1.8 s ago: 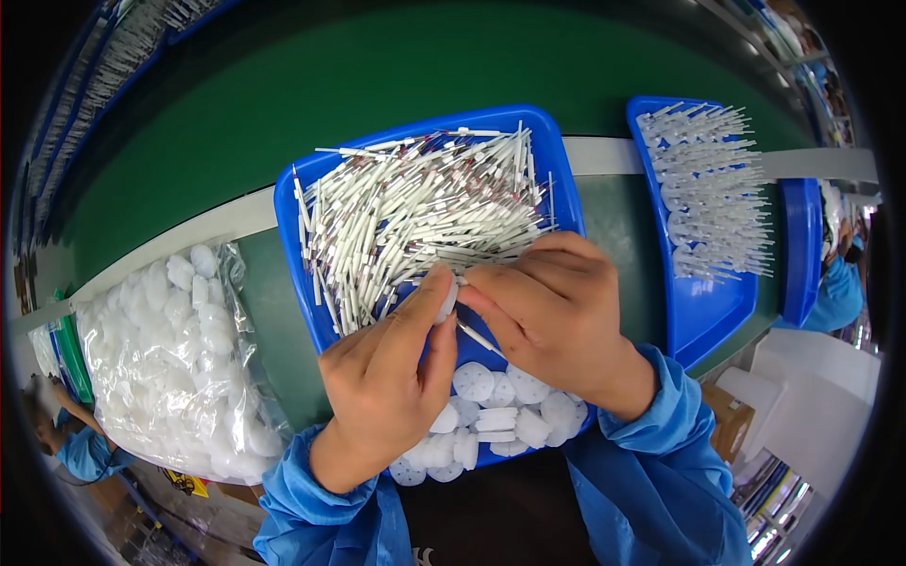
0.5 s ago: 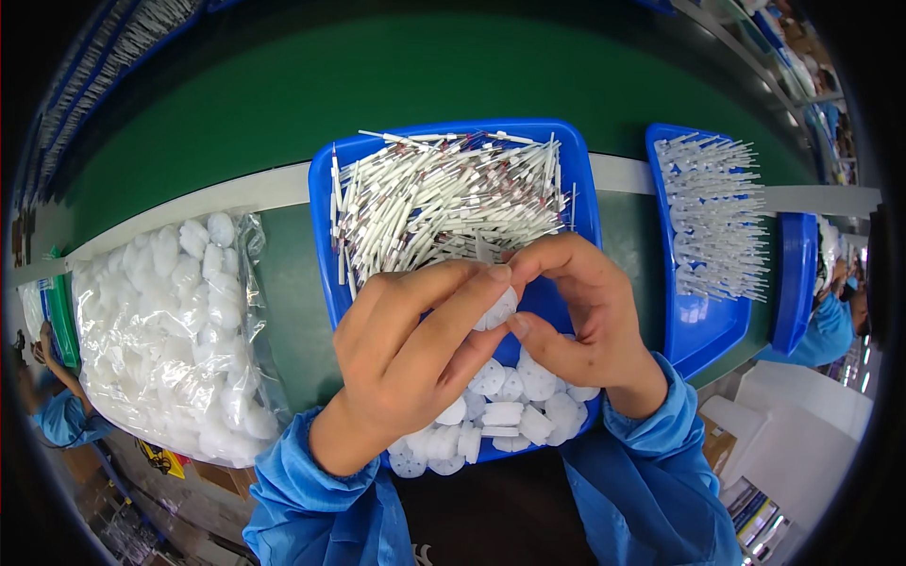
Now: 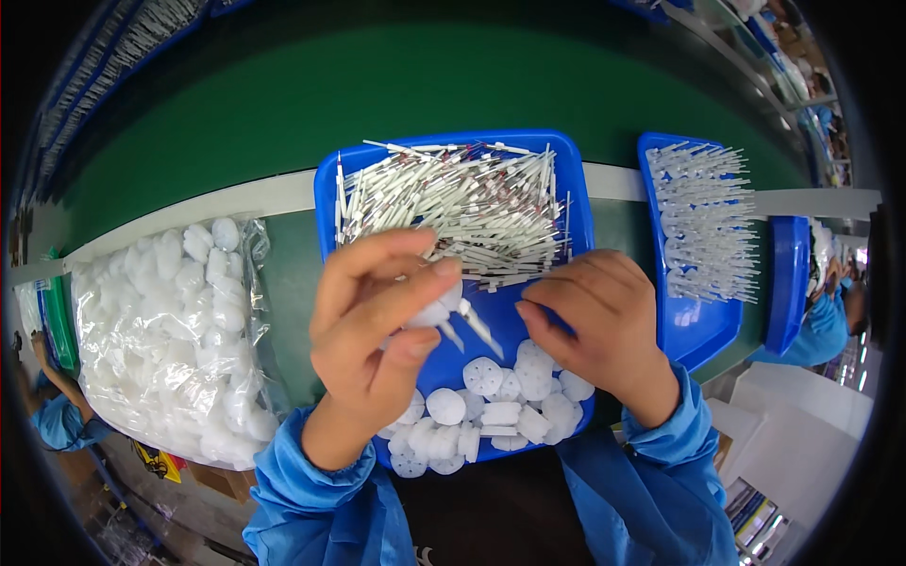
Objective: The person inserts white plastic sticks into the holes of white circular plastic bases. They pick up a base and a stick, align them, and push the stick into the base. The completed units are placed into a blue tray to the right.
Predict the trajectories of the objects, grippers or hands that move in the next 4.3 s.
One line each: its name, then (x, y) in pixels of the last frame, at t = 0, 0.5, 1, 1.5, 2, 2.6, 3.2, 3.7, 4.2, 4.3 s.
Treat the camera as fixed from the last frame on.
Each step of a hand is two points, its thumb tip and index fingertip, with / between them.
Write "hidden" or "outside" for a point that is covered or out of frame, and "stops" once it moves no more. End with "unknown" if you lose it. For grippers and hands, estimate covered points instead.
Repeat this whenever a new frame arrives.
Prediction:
white round plastic base with sticks: (439, 301) (432, 257) (440, 262) (446, 261) (457, 261) (463, 272) (461, 285) (481, 294) stops
white plastic stick: (481, 330) (476, 314) (484, 317) (486, 290) hidden hidden hidden hidden hidden hidden
white plastic stick: hidden hidden (521, 273) (496, 273) (498, 279) (490, 274) (495, 277) hidden hidden hidden
left hand: (460, 329)/(458, 264) (427, 273)/(432, 219) (437, 279)/(442, 231) (438, 285)/(449, 235) (437, 279)/(453, 240) (445, 292)/(465, 247) (467, 316)/(456, 256) (477, 321)/(483, 265) (480, 326)/(488, 261) (482, 327)/(484, 261)
right hand: (535, 305)/(539, 294) (527, 283)/(526, 280) (513, 282)/(510, 262) (497, 289)/(491, 266) (500, 292)/(495, 271) (485, 288)/(499, 271) (489, 297)/(499, 273) (506, 307)/(502, 262) (513, 307)/(512, 267) (512, 306)/(512, 267)

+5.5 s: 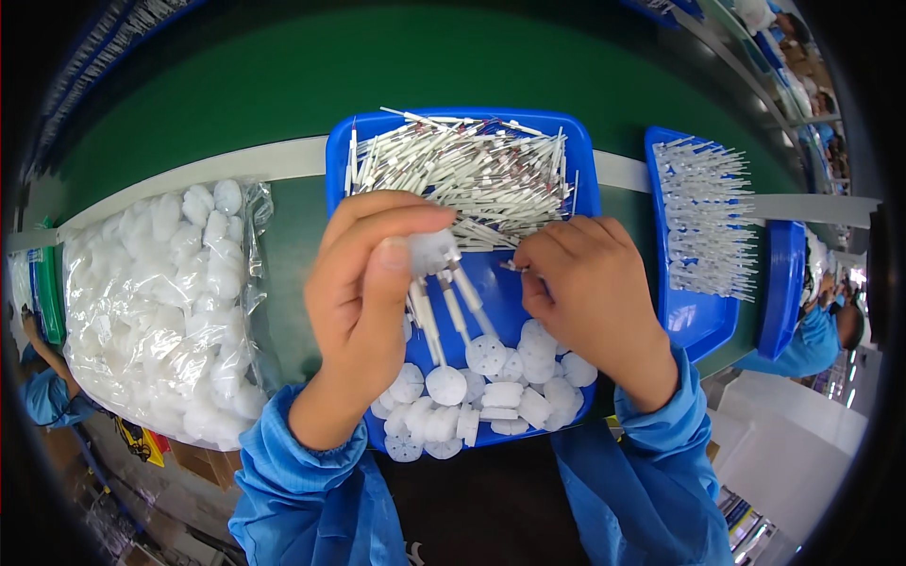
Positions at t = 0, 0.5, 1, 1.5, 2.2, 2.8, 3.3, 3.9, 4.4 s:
white round plastic base with sticks: (430, 252) (465, 245) (462, 244) (468, 245) (473, 262) (481, 276) (497, 290) (496, 298) (499, 310)
white plastic stick: (471, 301) (510, 292) hidden hidden hidden hidden hidden hidden hidden
white plastic stick: (521, 267) (521, 262) (508, 259) (507, 254) (500, 261) hidden hidden hidden hidden
left hand: (405, 253)/(435, 203) (444, 268)/(463, 211) (447, 266)/(468, 224) (455, 270)/(478, 227) (465, 288)/(479, 240) (481, 303)/(489, 234) (491, 311)/(512, 244) (449, 325)/(478, 236) (465, 315)/(480, 296)
right hand: (539, 273)/(535, 264) (508, 273)/(509, 248) (508, 279)/(506, 258) (508, 273)/(514, 256) (500, 282)/(512, 257) (529, 274)/(521, 233) (511, 285)/(517, 260) (519, 312)/(523, 295) (527, 315)/(527, 302)

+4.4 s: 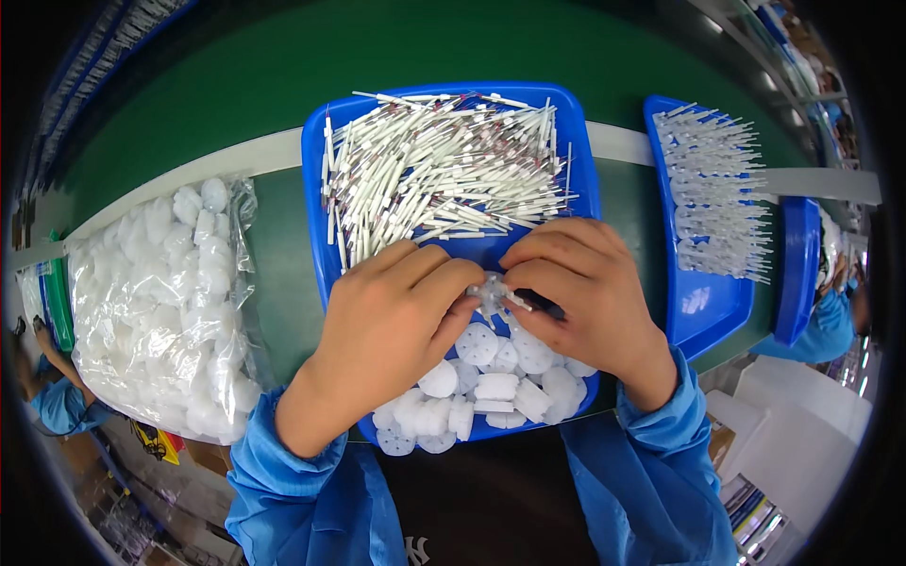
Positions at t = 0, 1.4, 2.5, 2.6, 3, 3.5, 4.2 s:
white round plastic base: hidden hidden (503, 327) (496, 312) (454, 246) (432, 242) (459, 248)
white plastic stick: hidden (566, 253) (582, 279) (583, 269) (512, 257) (490, 259) (493, 241)
left hand: (456, 302)/(470, 281) (416, 303)/(436, 286) (504, 338)/(521, 303) (496, 321)/(503, 295) (455, 271)/(443, 214) (436, 259)/(440, 202) (439, 267)/(464, 215)
right hand: (522, 300)/(520, 286) (704, 310)/(708, 305) (568, 284)/(571, 265) (565, 282)/(574, 262) (496, 265)/(501, 243) (489, 271)/(485, 242) (484, 259)/(496, 239)

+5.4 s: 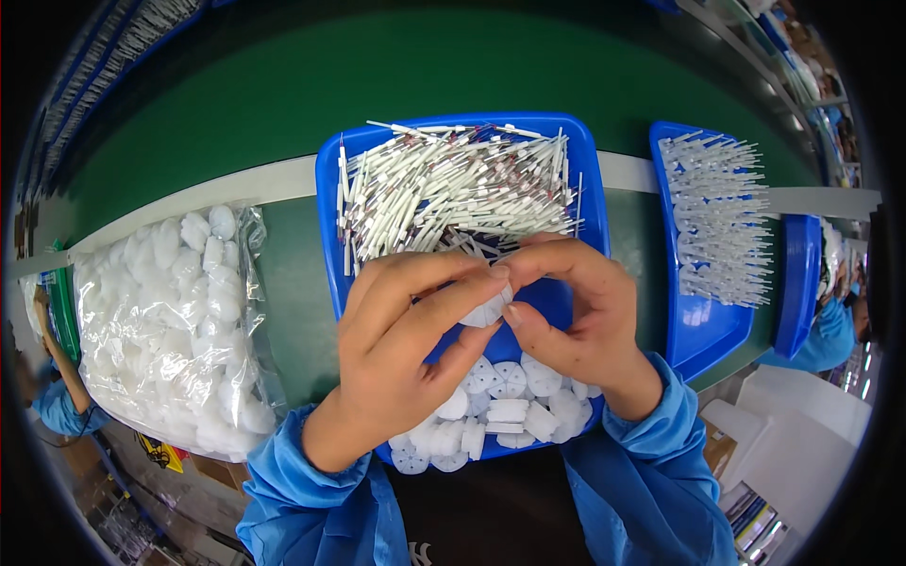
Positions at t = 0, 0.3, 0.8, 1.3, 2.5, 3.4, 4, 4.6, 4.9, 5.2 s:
white round plastic base: (486, 303) (491, 313) (480, 304) (467, 295) (474, 279) (497, 313) (505, 324) (322, 254) (387, 261) (415, 272)
white plastic stick: hidden hidden hidden (488, 337) hidden hidden hidden (340, 338) (415, 341) (439, 341)
white plastic stick: hidden hidden hidden (512, 276) (498, 269) hidden hidden hidden (429, 332) (456, 328)
left hand: (477, 321)/(492, 277) (476, 323)/(499, 283) (490, 325)/(510, 283) (469, 312)/(481, 266) (456, 299)/(474, 253) (481, 336)/(500, 282) (489, 339)/(507, 296) (290, 259)/(308, 191) (389, 276)/(384, 209) (416, 288)/(426, 235)
right hand: (502, 313)/(504, 266) (494, 318)/(505, 268) (511, 309)/(512, 272) (538, 296)/(534, 277) (498, 283)/(511, 276) (498, 325)/(510, 272) (513, 337)/(515, 285) (461, 343)/(446, 322) (521, 313)/(509, 294) (543, 278)/(533, 264)

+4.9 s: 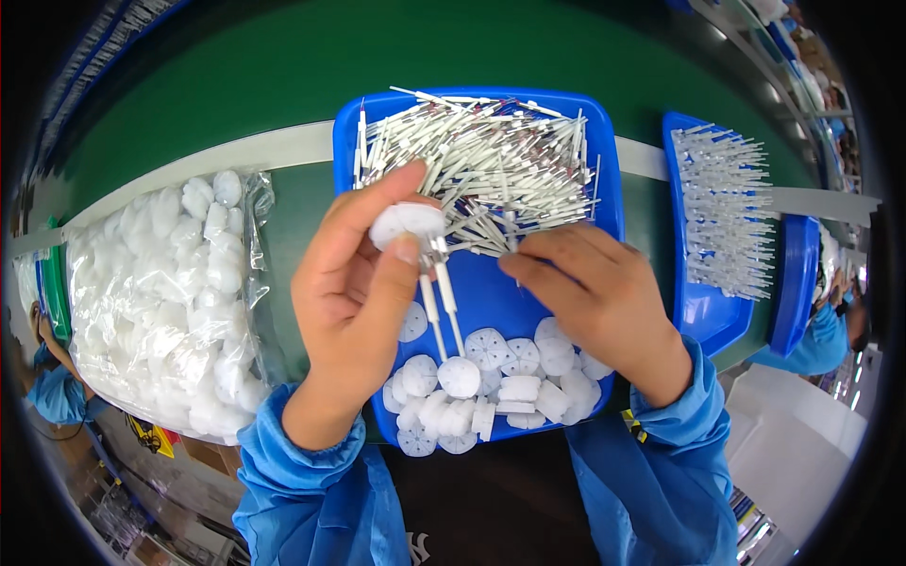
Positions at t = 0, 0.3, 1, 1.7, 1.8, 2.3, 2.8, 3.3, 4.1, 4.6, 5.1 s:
white round plastic base: (408, 226) (437, 238) (472, 251) (461, 239) (468, 247) (485, 259) (496, 268) (509, 281) (468, 264) (481, 247) (473, 231)
white plastic stick: (432, 311) (458, 313) (483, 313) (481, 291) (486, 298) hidden hidden hidden (441, 330) hidden hidden
white plastic stick: (449, 301) (477, 298) (505, 306) (501, 279) (505, 286) hidden hidden hidden (468, 326) hidden hidden
white plastic stick: (512, 249) (510, 252) (504, 261) (512, 263) (515, 259) (508, 245) hidden hidden (487, 317) (506, 306) (519, 279)
white plastic stick: hidden hidden hidden hidden hidden hidden hidden hidden (542, 240) (531, 263) (531, 258)
left hand: (409, 241)/(406, 172) (436, 256)/(450, 201) (463, 266)/(477, 217) (451, 258)/(473, 205) (451, 262)/(477, 211) (474, 283)/(484, 229) (491, 297)/(501, 234) (504, 307)/(510, 248) (454, 259)/(475, 218) (463, 261)/(483, 218) (458, 261)/(465, 210)
right hand: (536, 289)/(526, 269) (559, 255)/(552, 239) (528, 276)/(529, 259) (516, 287)/(513, 255) (515, 282)/(516, 257) (506, 261)/(520, 247) (515, 287)/(518, 230) (527, 279)/(538, 248) (571, 259)/(563, 242) (528, 277)/(530, 254) (532, 279)/(526, 252)

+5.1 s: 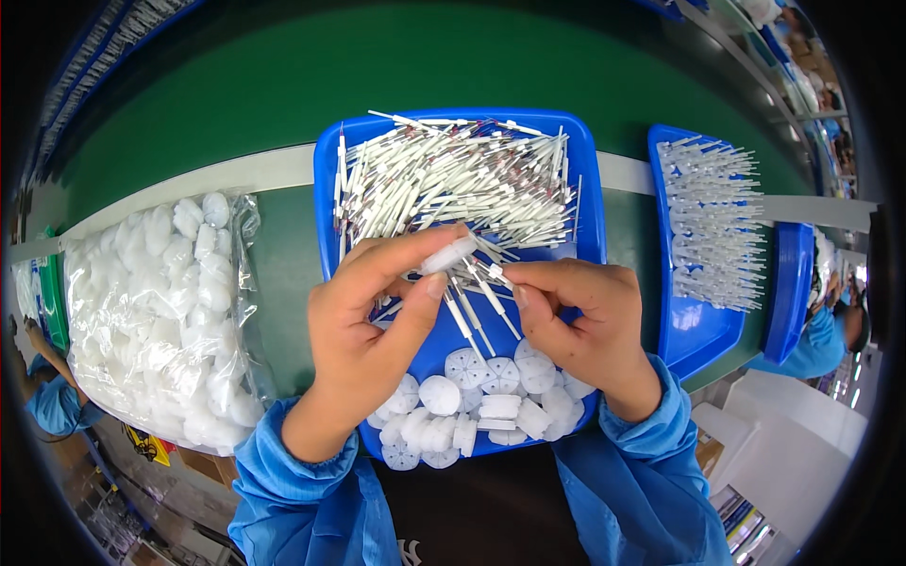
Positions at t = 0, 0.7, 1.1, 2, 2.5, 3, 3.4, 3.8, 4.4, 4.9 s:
white round plastic base: (449, 255) (466, 287) (481, 287) (494, 305) (432, 291) (445, 276) (442, 260) (454, 268) (472, 278) (456, 281)
white plastic stick: (508, 279) (489, 275) hidden hidden (456, 340) (496, 320) (494, 301) hidden hidden hidden
white plastic stick: hidden hidden hidden hidden hidden (486, 278) (504, 281) (498, 285) (500, 274) (483, 280)
left hand: (434, 284)/(441, 234) (461, 312)/(464, 264) (478, 325)/(470, 257) (488, 331)/(498, 280) (417, 306)/(447, 257) (423, 311)/(468, 234) (430, 288)/(442, 235) (433, 289)/(458, 248) (446, 301)/(474, 258) (441, 303)/(458, 257)
right hand: (510, 299)/(503, 273) (490, 295)/(502, 274) (503, 293)/(514, 248) (509, 311)/(514, 267) (502, 306)/(489, 284) (518, 282)/(491, 256) (508, 295)/(506, 270) (505, 304)/(498, 279) (498, 290)/(511, 279) (497, 297)/(503, 278)

